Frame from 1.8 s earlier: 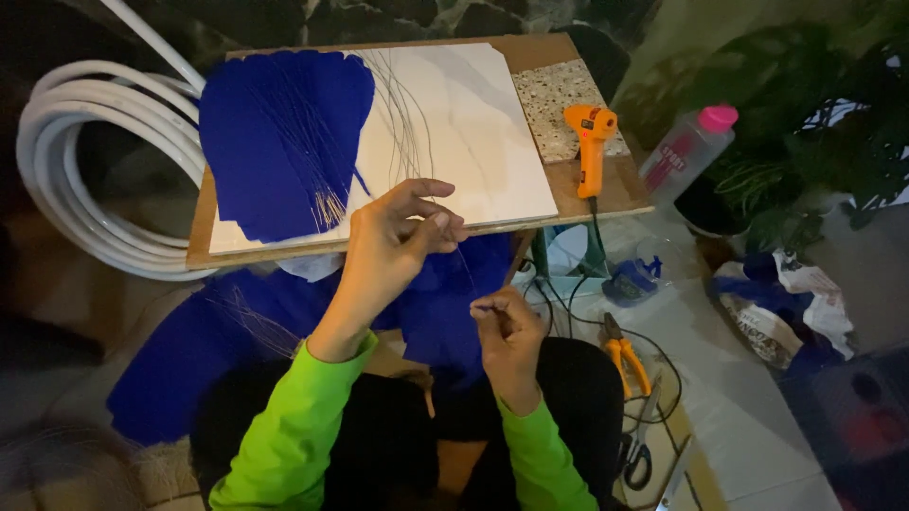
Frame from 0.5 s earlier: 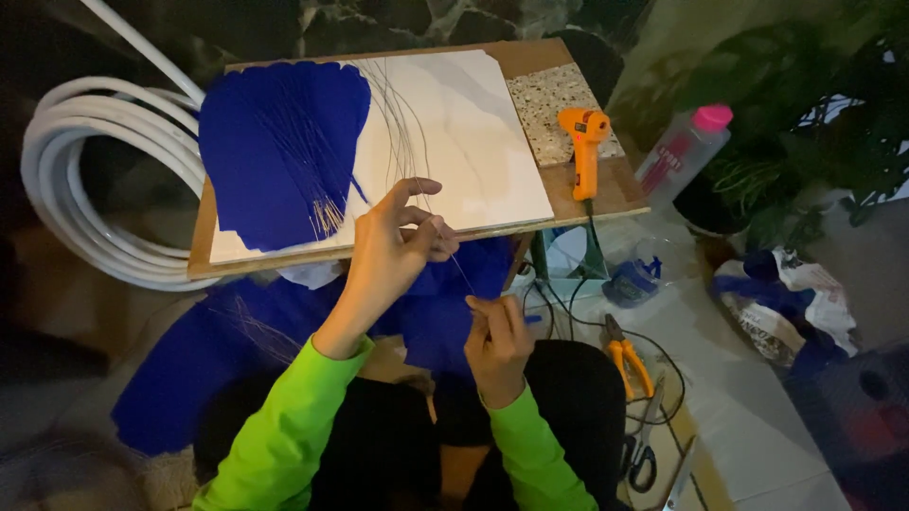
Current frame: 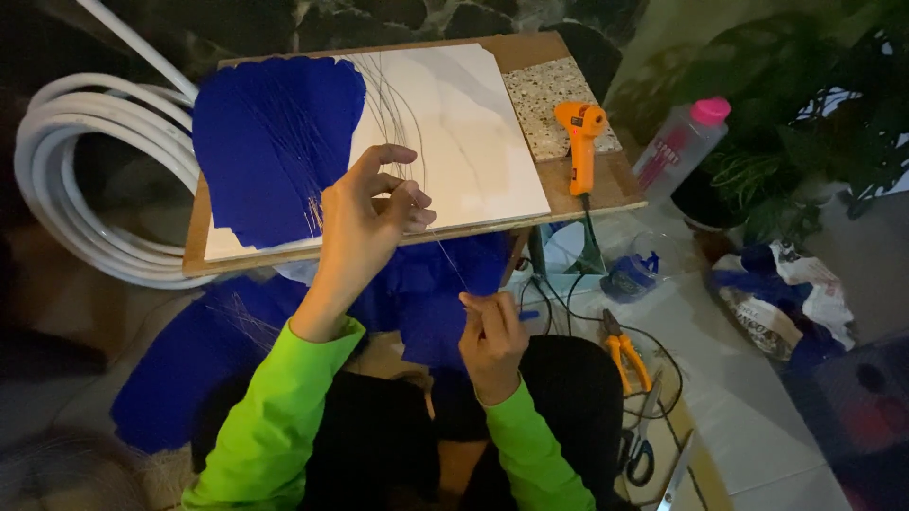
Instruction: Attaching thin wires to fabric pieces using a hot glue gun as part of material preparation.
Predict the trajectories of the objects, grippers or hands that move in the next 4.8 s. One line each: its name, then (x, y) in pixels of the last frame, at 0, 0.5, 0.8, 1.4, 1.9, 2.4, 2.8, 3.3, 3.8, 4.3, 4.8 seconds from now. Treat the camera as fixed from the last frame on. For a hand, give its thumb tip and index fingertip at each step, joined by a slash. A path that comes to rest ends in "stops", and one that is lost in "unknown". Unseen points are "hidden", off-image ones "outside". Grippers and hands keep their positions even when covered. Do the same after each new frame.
thin metal wire: (435, 236) (420, 224) (452, 231) (455, 198) (394, 199) (444, 260) (431, 293) (380, 330) (329, 357) (431, 307) (441, 310)
narrow blue fabric strip: (525, 315) (522, 313) (528, 312) (531, 310) (538, 385) (500, 398) (500, 398) (500, 398) (500, 398) (580, 359) (465, 315)
left hand: (408, 187)/(411, 160) (387, 168)/(389, 142) (461, 248)/(466, 227) (473, 259)/(477, 228) (427, 230)/(423, 204) (463, 290)/(467, 266) (466, 335)/(472, 324) (364, 308)/(372, 292) (270, 331)/(284, 317) (428, 316)/(458, 314) (434, 318)/(464, 323)
right hand: (482, 293)/(457, 303) (478, 294)/(452, 299) (488, 287)/(464, 296) (487, 285)/(468, 297) (567, 374)/(568, 371) (599, 394)/(604, 365) (494, 383)/(479, 376) (462, 435)/(460, 400) (647, 417)/(658, 418) (597, 367)/(600, 371) (499, 319)/(505, 306)

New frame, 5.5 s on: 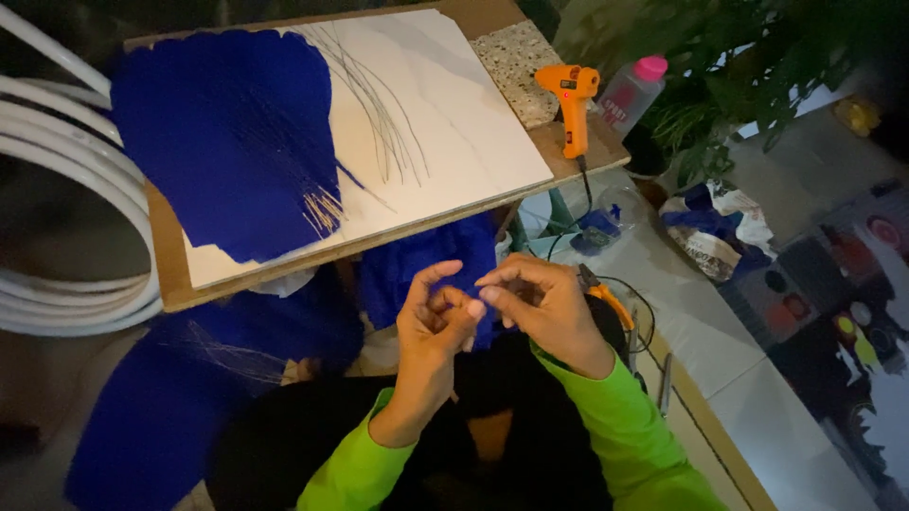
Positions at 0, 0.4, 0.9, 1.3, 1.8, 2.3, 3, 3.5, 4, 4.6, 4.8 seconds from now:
orange hot glue gun: (571, 99) (571, 99) (567, 97) (583, 104) (551, 273) (540, 279) (545, 285) (541, 289) (541, 296) stops
thin metal wire: (473, 301) (474, 296) (473, 271) (458, 258) (446, 252) (455, 257) (460, 260) stops
narrow blue fabric strip: (480, 291) (481, 296) (468, 288) (444, 279) (431, 273) (441, 275) (447, 276) stops
left hand: (477, 303)/(458, 271) (476, 309)/(477, 294) (464, 301)/(471, 284) (449, 279)/(452, 265) (443, 277)/(442, 263) (453, 280)/(452, 269) (456, 282)/(456, 271) stops
right hand: (485, 287)/(483, 284) (483, 298)/(485, 296) (574, 126)/(601, 108) (561, 128)/(562, 122) (534, 282)/(529, 293) (512, 287)/(535, 329) (525, 297)/(526, 299) (523, 298)/(531, 298) (520, 305)/(530, 301) (528, 300)/(542, 309) (526, 302)/(545, 311)

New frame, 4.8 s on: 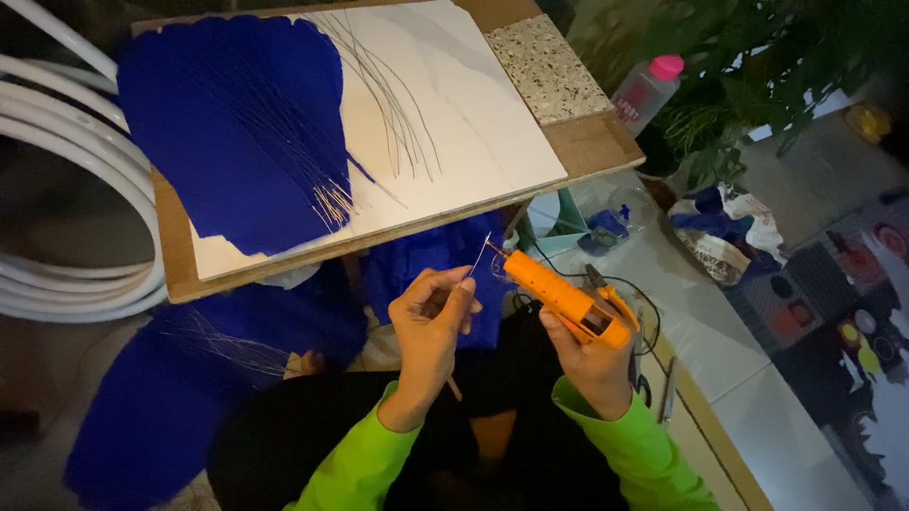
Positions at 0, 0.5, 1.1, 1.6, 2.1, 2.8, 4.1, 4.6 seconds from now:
orange hot glue gun: (562, 299) (562, 298) (567, 298) (564, 305) (575, 298) (572, 307) (583, 88) (584, 102)
right hand: (539, 302)/(557, 312) (533, 301)/(562, 316) (539, 302)/(575, 324) (527, 308)/(569, 326) (545, 305)/(575, 313) (548, 317)/(573, 325) (557, 107)/(568, 106) (515, 259)/(486, 243)

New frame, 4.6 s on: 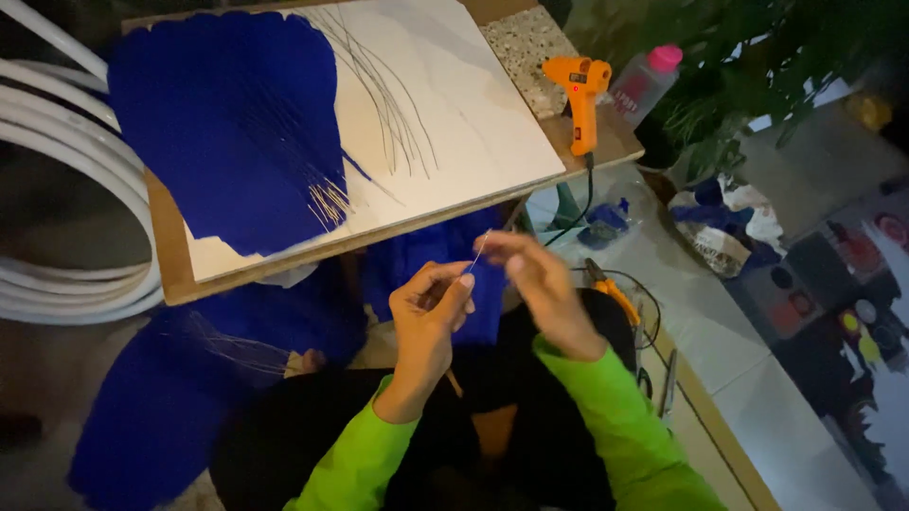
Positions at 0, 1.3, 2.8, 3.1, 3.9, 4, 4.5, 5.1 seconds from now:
thin metal wire: (476, 258) (490, 282) (483, 286) (484, 285) (487, 281) (487, 282) (495, 287) (492, 310)
narrow blue fabric strip: (467, 271) (485, 290) (480, 289) (481, 288) (489, 278) (490, 278) (498, 281) (504, 283)
left hand: (470, 277)/(470, 268) (486, 300)/(482, 293) (483, 300)/(484, 273) (484, 298)/(488, 274) (481, 291)/(489, 276) (480, 291)/(488, 279) (487, 296)/(492, 284) (488, 306)/(492, 310)
right hand: (513, 256)/(484, 241) (502, 260)/(494, 261) (506, 268)/(494, 270) (508, 270)/(494, 268) (498, 266)/(492, 268) (501, 265)/(496, 269) (507, 274)/(508, 283) (500, 291)/(489, 280)

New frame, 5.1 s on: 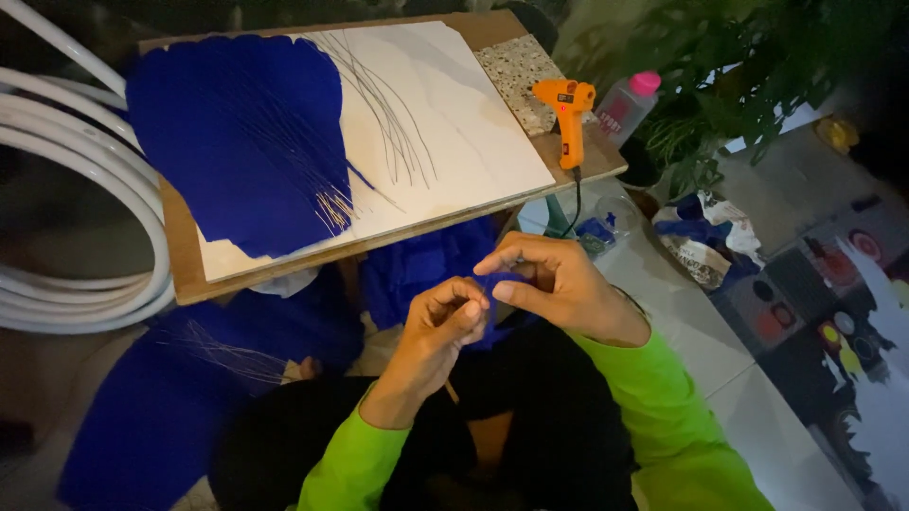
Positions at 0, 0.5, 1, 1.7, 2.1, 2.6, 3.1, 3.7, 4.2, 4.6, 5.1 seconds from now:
thin metal wire: (484, 308) (487, 334) (480, 354) (477, 310) (479, 325) (479, 353) (463, 315) (491, 348) (461, 312) (466, 309) (479, 342)
narrow blue fabric strip: (496, 281) (506, 284) (497, 280) (494, 284) (489, 293) (475, 296) (474, 287) (467, 295) (470, 288) (462, 283) (460, 303)
left hand: (481, 304)/(485, 309) (491, 318)/(492, 314) (485, 310)/(483, 308) (480, 302)/(475, 301) (488, 318)/(485, 315) (485, 324)/(472, 321) (471, 305)/(462, 307) (487, 329)/(473, 325) (474, 307)/(462, 306) (459, 289)/(461, 271) (466, 311)/(471, 298)
right hand: (492, 287)/(482, 277) (491, 295)/(493, 296) (488, 290)/(481, 282) (473, 289)/(478, 280) (471, 304)/(476, 300) (474, 307)/(471, 296) (455, 294)/(458, 280) (464, 304)/(469, 310) (455, 294)/(456, 284) (459, 292)/(463, 296) (465, 307)/(471, 313)

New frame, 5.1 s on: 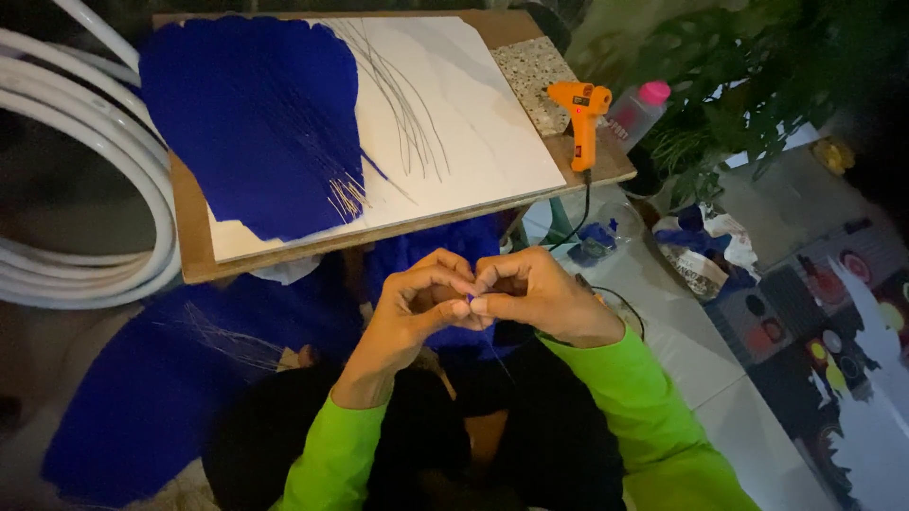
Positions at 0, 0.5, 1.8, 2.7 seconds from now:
left hand: (477, 306)/(482, 293) (471, 304)/(470, 298) (458, 278)/(462, 280) (465, 291)/(469, 291)

